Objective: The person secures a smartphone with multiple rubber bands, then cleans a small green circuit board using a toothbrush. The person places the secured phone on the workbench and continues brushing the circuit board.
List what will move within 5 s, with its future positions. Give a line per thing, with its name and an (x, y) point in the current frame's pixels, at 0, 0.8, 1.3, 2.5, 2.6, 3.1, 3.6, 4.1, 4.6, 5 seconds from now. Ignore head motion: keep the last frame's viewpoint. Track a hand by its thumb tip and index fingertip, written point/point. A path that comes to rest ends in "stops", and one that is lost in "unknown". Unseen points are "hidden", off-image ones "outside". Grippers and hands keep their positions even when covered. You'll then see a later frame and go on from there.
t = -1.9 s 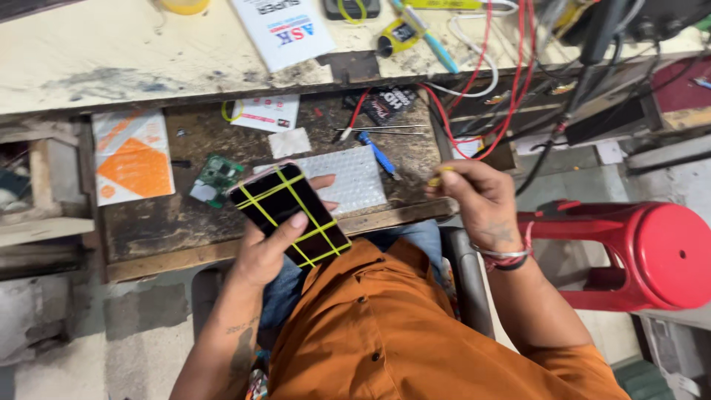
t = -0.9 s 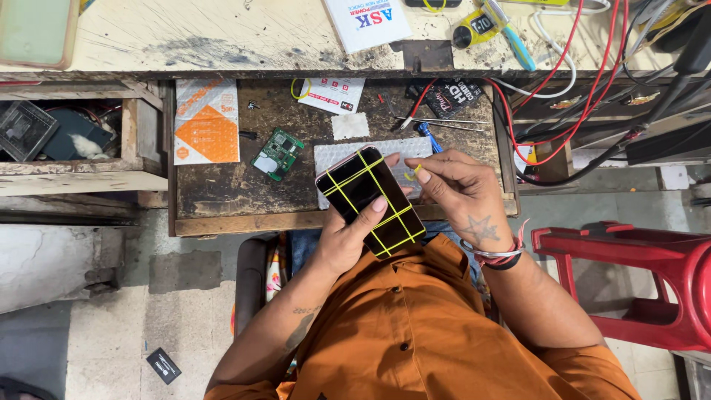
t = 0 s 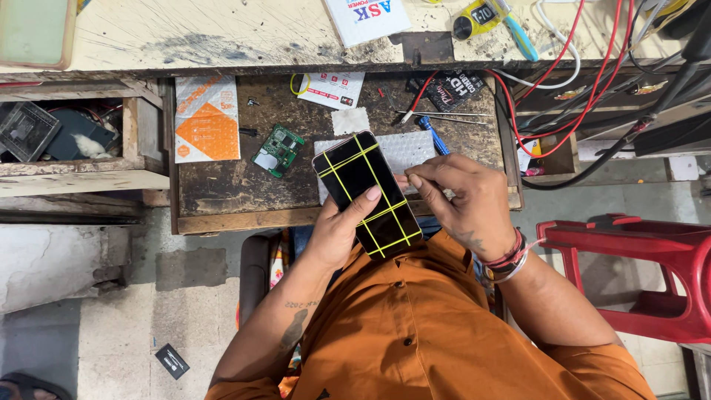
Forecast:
black smartphone wrapped in yellow bands: (367, 196) (368, 210) (361, 210) (362, 209) (366, 212) (367, 225) (354, 216) (378, 225) (413, 232) (430, 245)
yellow rubber band: hidden (410, 195) hidden (405, 217) (407, 219) (409, 217) (407, 219) (453, 205) (461, 197) (432, 217)
left hand: (375, 189)/(394, 177) (371, 207)/(396, 197) (359, 205)/(386, 200) (375, 211)/(390, 197) (375, 214)/(393, 203) (367, 223)/(400, 224) (350, 212)/(381, 211) (389, 224)/(406, 206) (400, 235)/(429, 243) (428, 269)/(403, 233)
right hand: (416, 180)/(411, 170) (421, 192)/(416, 183) (422, 197)/(421, 195) (414, 218)/(418, 212) (415, 217)/(420, 208) (421, 212)/(420, 214) (443, 202)/(423, 216) (459, 205)/(448, 170) (443, 220)/(443, 197) (439, 254)/(429, 219)

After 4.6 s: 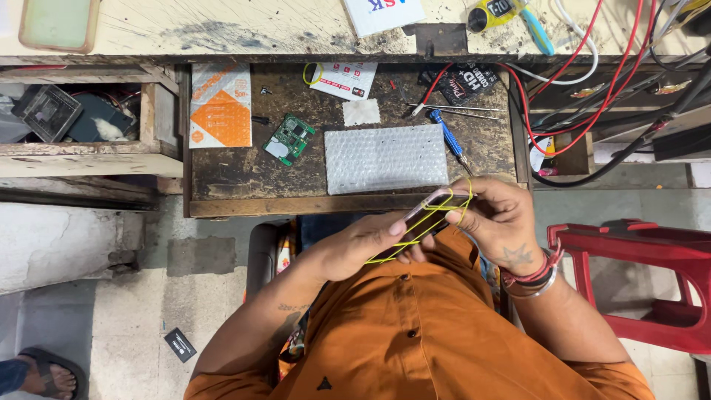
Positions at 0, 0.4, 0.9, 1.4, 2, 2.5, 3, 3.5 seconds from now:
black smartphone wrapped in yellow bands: (417, 224) (433, 238) (366, 203) (375, 211) (371, 185) (434, 246) (413, 225) (421, 215)
yellow rubber band: (467, 191) (436, 210) (489, 174) (483, 198) (415, 188) (427, 239) hidden hidden
left hand: (403, 226)/(432, 236) (429, 261)/(407, 225) (313, 209)/(406, 175) (325, 205)/(421, 186) (337, 188)/(408, 185) (425, 260)/(422, 239) (399, 215)/(437, 214) (411, 236)/(416, 220)
right hand: (447, 214)/(449, 191) (442, 247)/(433, 212) (612, 170)/(609, 128) (555, 179)/(477, 118) (528, 193)/(479, 171) (445, 270)/(425, 223) (435, 215)/(435, 186) (439, 214)/(440, 190)

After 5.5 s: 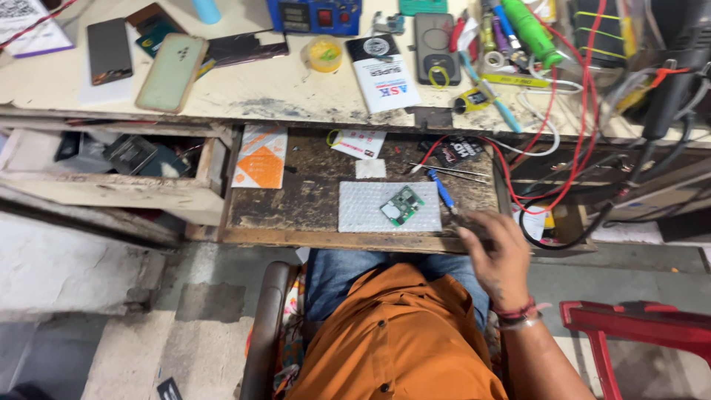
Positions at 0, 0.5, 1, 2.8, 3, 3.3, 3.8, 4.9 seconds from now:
pale green phone case: (172, 72) (162, 70) outside hidden hidden hidden hidden hidden
right hand: (463, 231)/(472, 215) (500, 248)/(505, 246) (518, 260)/(519, 256) (537, 291)/(549, 280) (498, 338)/(522, 317) (487, 344)/(530, 345) (490, 346)/(530, 335) (493, 345)/(531, 343)

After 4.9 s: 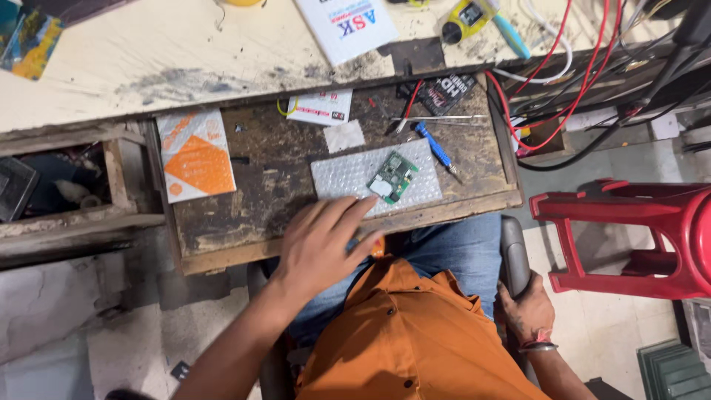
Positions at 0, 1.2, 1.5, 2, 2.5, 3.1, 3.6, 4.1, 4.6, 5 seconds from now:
small green circuit board: (392, 178) (383, 186) stops
blue and yellow toothbrush: (503, 24) outside (492, 100) (422, 202) (427, 184) (424, 186) (423, 185) (421, 188) (425, 183) (429, 185)
left hand: (371, 238)/(364, 202) (379, 228)/(394, 159) (378, 222)/(397, 149) (381, 221)/(396, 151) (379, 219)/(396, 152) (379, 220)/(397, 147) stops
right hand: (494, 278)/(528, 267) (550, 19)/(557, 8) (524, 123)/(520, 113) (467, 213)/(459, 196) (468, 203)/(459, 186) (467, 205)/(456, 188) (464, 207)/(454, 190) (462, 205)/(452, 189) (461, 212)/(450, 197) (468, 214)/(455, 197)

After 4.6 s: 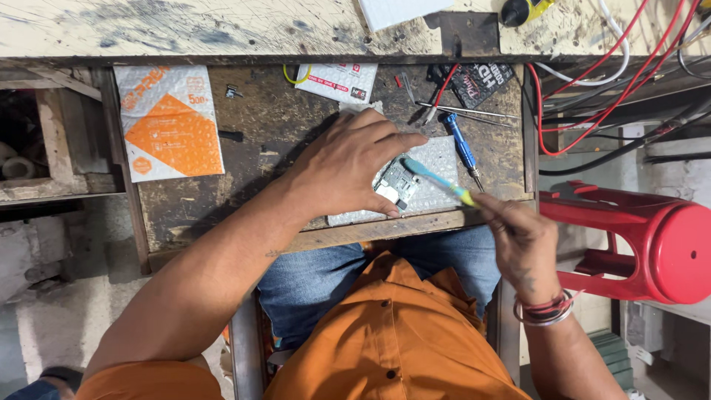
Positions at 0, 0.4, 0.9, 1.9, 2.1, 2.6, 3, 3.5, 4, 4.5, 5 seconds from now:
blue and yellow toothbrush: (448, 186) (448, 187) (442, 188) (452, 188) (457, 188) (453, 176) (440, 173) (435, 160) (430, 161) (435, 165) (444, 161)
left hand: (389, 223)/(422, 138) (389, 222)/(421, 138) (388, 223)/(421, 138) (381, 192)/(426, 140) (384, 197)/(415, 132) (378, 203)/(415, 136) (373, 208)/(413, 136) (369, 207)/(408, 136) (372, 210)/(404, 138) stops
right hand: (476, 219)/(468, 201) (481, 220)/(472, 201) (475, 215)/(467, 197) (486, 213)/(482, 195) (490, 214)/(486, 196) (479, 186)/(487, 172) (475, 156)/(492, 161) (476, 136)/(485, 145) (474, 134)/(483, 139) (485, 138)/(492, 141) (484, 143)/(490, 145)

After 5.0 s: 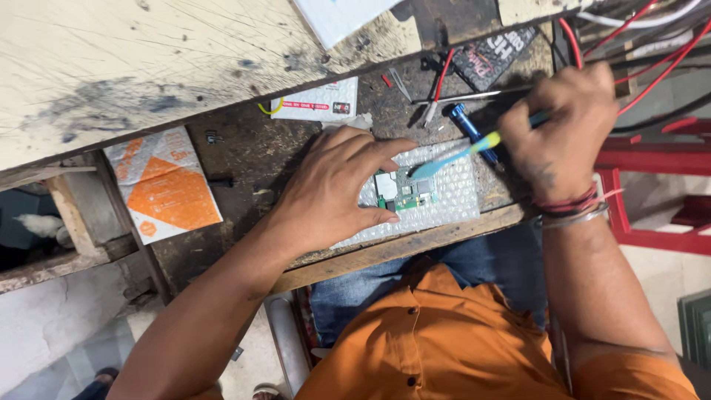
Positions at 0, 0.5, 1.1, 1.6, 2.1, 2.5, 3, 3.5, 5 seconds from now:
small green circuit board: (402, 189) (402, 178) stops
blue and yellow toothbrush: (469, 150) (440, 155) (436, 154) (450, 134) (438, 149) (438, 148) (440, 149) (446, 141) (434, 159)
left hand: (393, 224)/(411, 140) (387, 212)/(410, 132) (384, 209)/(406, 128) (385, 208)/(407, 130) (385, 209)/(409, 132) stops
right hand: (516, 121)/(523, 123) (492, 102)/(507, 106) (486, 102)/(497, 105) (485, 101)/(498, 104) (486, 104)/(499, 107) stops

